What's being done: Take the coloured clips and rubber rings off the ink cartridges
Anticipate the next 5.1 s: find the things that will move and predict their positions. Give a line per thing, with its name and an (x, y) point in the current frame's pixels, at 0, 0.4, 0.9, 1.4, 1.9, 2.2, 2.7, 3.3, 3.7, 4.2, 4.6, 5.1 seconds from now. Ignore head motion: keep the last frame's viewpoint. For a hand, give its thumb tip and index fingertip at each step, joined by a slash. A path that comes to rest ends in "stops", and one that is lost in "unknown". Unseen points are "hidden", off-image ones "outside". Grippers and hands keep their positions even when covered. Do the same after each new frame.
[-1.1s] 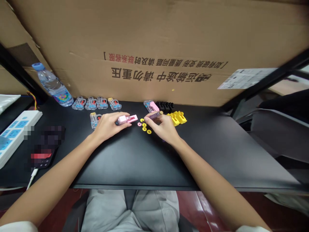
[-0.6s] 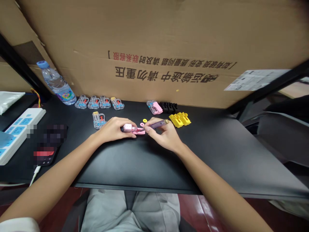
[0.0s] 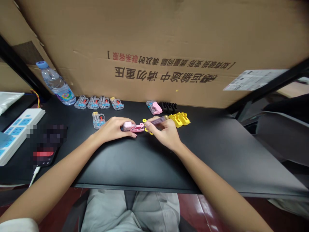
clear ink cartridge with pink cap: (127, 126) (113, 105) (118, 106) (136, 117) (136, 119) (138, 122) (138, 122) (128, 115) (126, 124) (125, 128) (121, 125) (115, 121)
pink plastic clip: (138, 130) (127, 106) (132, 109) (142, 125) (142, 129) (143, 131) (141, 130) (160, 121) (169, 123) stops
dark pen-shaped pry tool: (158, 121) (146, 128) (159, 117) (150, 126) (153, 123) (153, 127) (152, 128) (167, 117) (174, 113) (153, 112) (133, 123) (150, 133)
clear ink cartridge with pink clip: (154, 108) (154, 108) (154, 108) (154, 108) (154, 108) (154, 108) (154, 108) (154, 108) (154, 108) (150, 107) (127, 114) (126, 126)
left hand: (137, 137)/(136, 127) (126, 106)/(119, 105) (129, 111)/(124, 102) (140, 126)/(138, 119) (137, 126)/(136, 124) (139, 129)/(139, 122) (137, 129)/(139, 121) (131, 122)/(126, 119) (130, 126)/(131, 117) (132, 131)/(131, 128) (117, 122)/(116, 120) (132, 136)/(131, 114)
right hand: (144, 123)/(145, 126) (138, 129)/(138, 132) (149, 117)/(148, 121) (143, 127)/(143, 126) (145, 123)/(143, 120) (144, 126)/(147, 130) (146, 126)/(146, 130) (160, 118)/(165, 123) (171, 113)/(171, 115) (146, 115)/(150, 111) (127, 124)/(129, 120) (140, 132)/(137, 127)

